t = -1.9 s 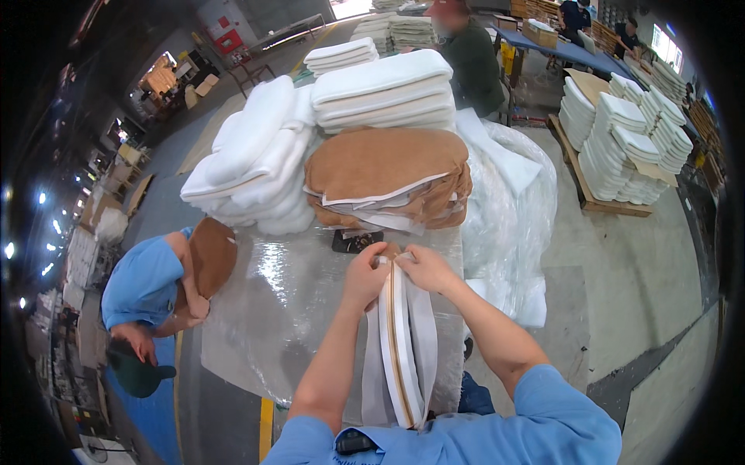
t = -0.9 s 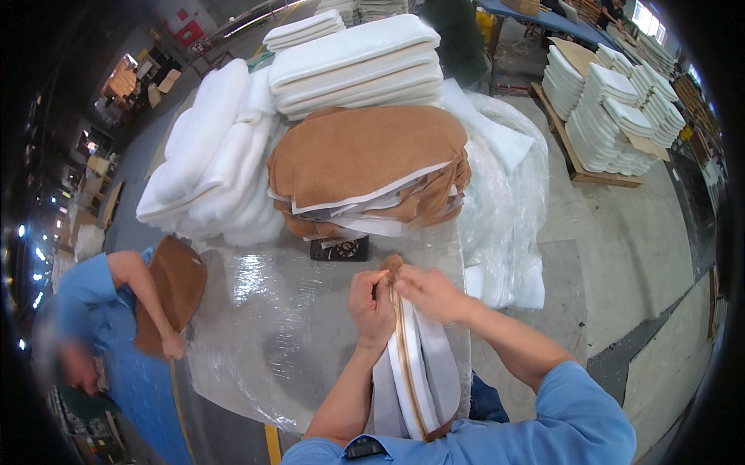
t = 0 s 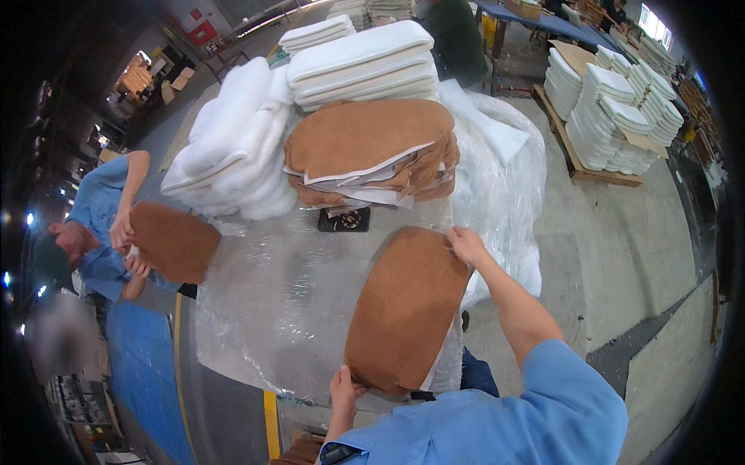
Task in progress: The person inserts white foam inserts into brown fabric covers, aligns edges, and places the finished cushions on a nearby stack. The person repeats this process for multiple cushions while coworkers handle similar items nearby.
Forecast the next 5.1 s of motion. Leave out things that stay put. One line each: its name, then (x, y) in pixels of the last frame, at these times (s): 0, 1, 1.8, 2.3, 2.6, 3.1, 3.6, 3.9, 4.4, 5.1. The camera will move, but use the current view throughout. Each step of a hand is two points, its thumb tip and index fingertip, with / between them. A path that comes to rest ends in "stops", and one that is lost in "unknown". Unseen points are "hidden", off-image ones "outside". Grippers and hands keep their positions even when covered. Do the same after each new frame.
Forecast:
brown-covered foam cushion: (406, 309) (411, 330) (436, 353) (428, 351) (440, 347) (440, 324) (457, 328) (465, 331) (460, 326) (453, 326)
left hand: (344, 363)/(354, 367) (319, 375)/(335, 369) (368, 415)/(374, 408) (421, 328)/(407, 323) (423, 328)/(413, 325) (430, 294)/(418, 297) (433, 286)/(428, 290) (435, 287)/(431, 291) (444, 282)/(435, 296) (435, 312)/(424, 315)
right hand: (445, 228)/(447, 238) (480, 249)/(464, 254) (485, 258)/(465, 271) (466, 305)/(460, 301) (461, 319)/(456, 314) (463, 292)/(456, 289) (477, 285)/(461, 285) (478, 283)/(459, 287) (475, 275)/(456, 282) (478, 272)/(463, 287)

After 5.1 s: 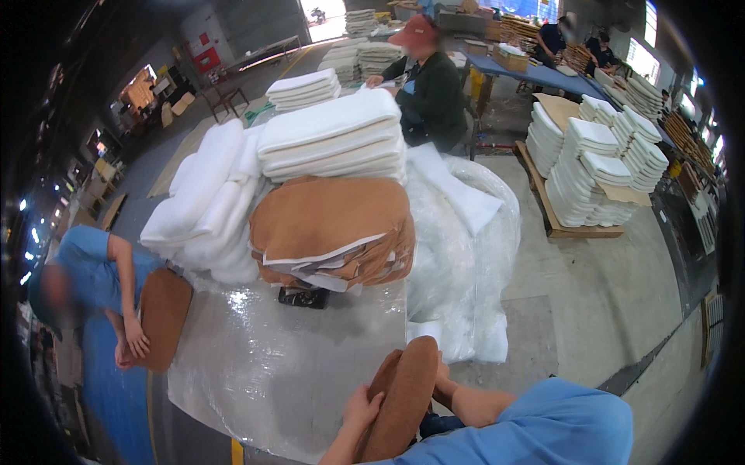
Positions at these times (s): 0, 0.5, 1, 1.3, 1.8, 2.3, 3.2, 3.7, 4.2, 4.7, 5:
brown-covered foam cushion: (404, 399) (396, 397) (412, 400) (409, 395) (394, 395) (406, 398) (388, 393) (344, 414) (350, 395) (373, 425) (386, 430)
left hand: (382, 389)/(373, 390) (366, 388)/(362, 391) (383, 386)/(377, 388) (381, 387)/(376, 390) (378, 388)/(370, 394) (378, 391)/(371, 399) (360, 416)/(352, 408) (322, 429)/(317, 412) (339, 359)/(353, 364) (380, 398)/(376, 401) (394, 393)/(386, 392)
right hand: (434, 347)/(420, 360) (425, 370)/(413, 374) (430, 370)/(416, 373) (428, 366)/(416, 370) (424, 362)/(412, 367) (429, 372)/(426, 381) (417, 411)/(396, 390) (373, 419)/(372, 390) (404, 408)/(409, 383) (410, 406)/(409, 401) (419, 406)/(414, 398)

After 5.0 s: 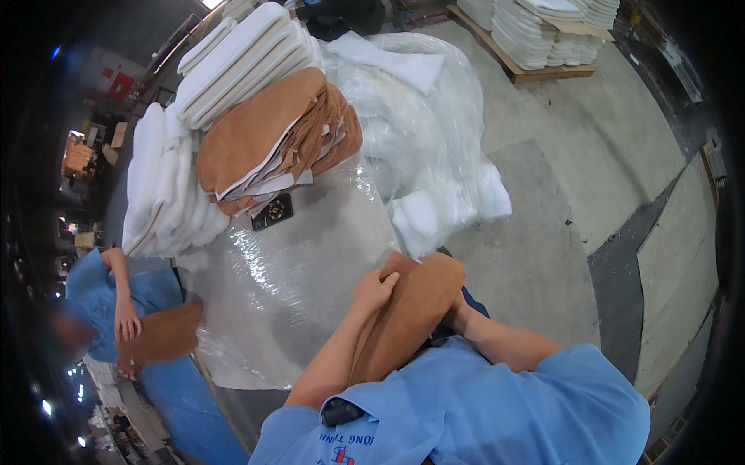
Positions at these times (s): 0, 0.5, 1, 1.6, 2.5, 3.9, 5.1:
brown-covered foam cushion: (404, 316) (416, 316) (419, 314) (404, 310) (410, 318) (328, 293) (329, 296)
left hand: (395, 271)/(389, 274) (397, 249)/(395, 255) (401, 250)/(397, 255) (396, 330)/(401, 307) (350, 366)/(356, 365) (289, 341)/(279, 335) (339, 302)/(314, 293)
right hand: (430, 279)/(421, 272) (427, 279)/(419, 276) (429, 267)/(422, 267) (451, 251)/(443, 251) (419, 279)/(447, 268) (368, 205)/(374, 209) (361, 280)/(343, 258)

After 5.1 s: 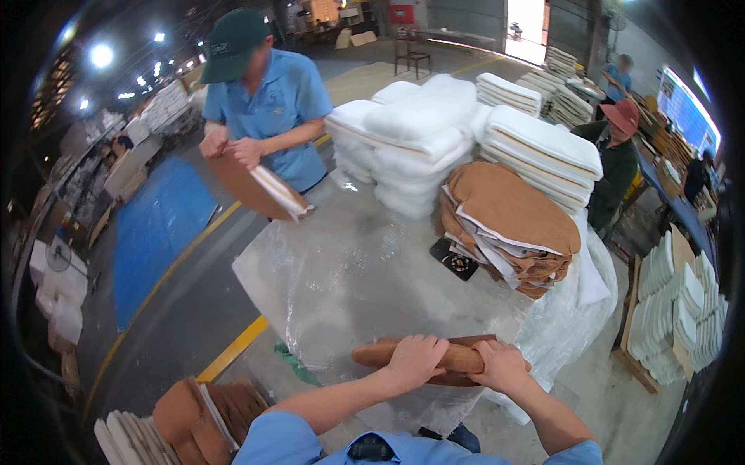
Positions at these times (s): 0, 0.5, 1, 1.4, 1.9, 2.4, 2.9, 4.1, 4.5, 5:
brown-covered foam cushion: (440, 359) (441, 358) (439, 340) (439, 368) (438, 368) (456, 367) (459, 360) (473, 369) (419, 360) (440, 361)
left hand: (444, 371)/(440, 349) (380, 372)/(364, 334) (354, 339)/(342, 325) (365, 416)/(373, 424) (423, 346)/(437, 352) (458, 283)/(460, 287) (455, 292)/(459, 293) (385, 345)/(394, 334) (415, 260)/(426, 258) (459, 283)/(468, 271)
right hand: (469, 374)/(477, 350) (493, 380)/(501, 357) (516, 324)/(513, 305) (508, 279)/(484, 279) (465, 301)/(471, 273) (471, 284)/(470, 276) (472, 292)/(469, 290) (576, 354)/(559, 347) (453, 405)/(448, 397) (469, 292)/(471, 291)

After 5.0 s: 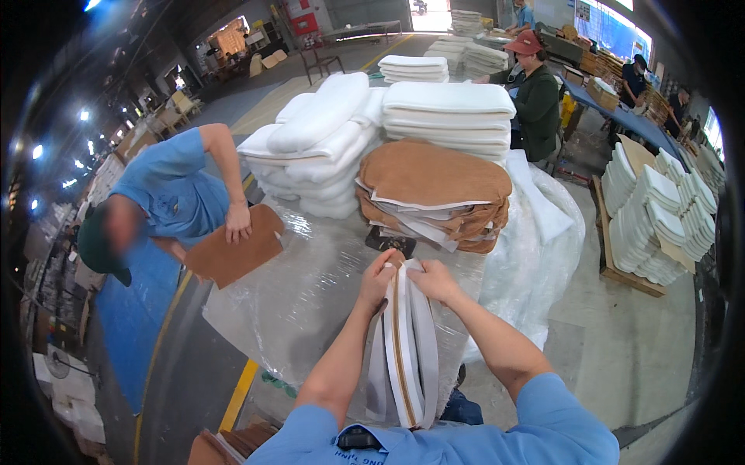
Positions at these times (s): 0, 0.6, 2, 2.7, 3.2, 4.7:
brown-covered foam cushion: (402, 343) (400, 340) (389, 347) (378, 339) (414, 380) (420, 366)
left hand: (393, 265)/(399, 251) (392, 261)/(395, 252) (334, 296)/(337, 290) (373, 421)/(364, 407) (338, 414)/(355, 409) (411, 333)/(421, 321)
right hand: (404, 270)/(409, 268) (401, 258)/(400, 272) (377, 254)/(375, 259) (383, 242)/(381, 247) (469, 308)/(467, 320) (454, 326)/(440, 313)

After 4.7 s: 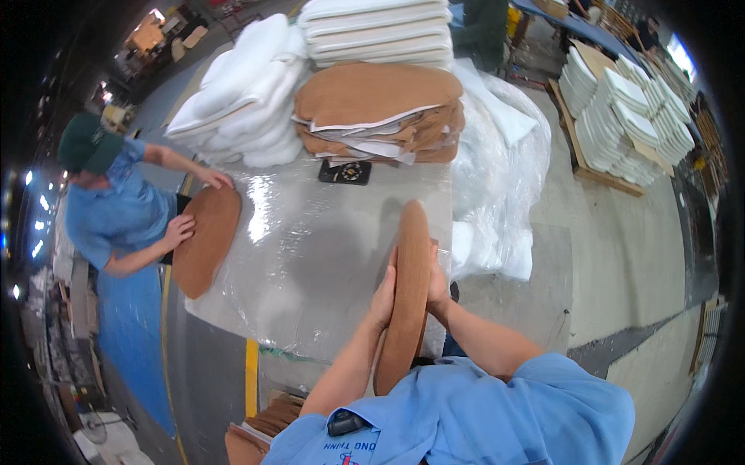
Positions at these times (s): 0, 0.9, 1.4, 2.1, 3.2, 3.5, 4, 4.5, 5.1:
brown-covered foam cushion: (406, 296) (396, 300) (389, 293) (391, 318) (429, 287) (422, 304) (436, 308) (383, 305) (386, 302)
left hand: (386, 264)/(394, 249) (370, 306)/(383, 299) (384, 344)/(363, 317) (374, 380)/(369, 372) (390, 361)/(405, 359) (392, 375)/(412, 365) (403, 379)/(425, 372) (360, 375)/(376, 366) (354, 379)/(370, 364)
right hand: (431, 246)/(413, 235) (419, 293)/(417, 270) (397, 272)/(393, 234) (383, 243)/(377, 229) (397, 224)/(416, 216) (402, 214)/(420, 226) (413, 223)/(431, 225) (363, 201)/(391, 221) (375, 197)/(397, 224)

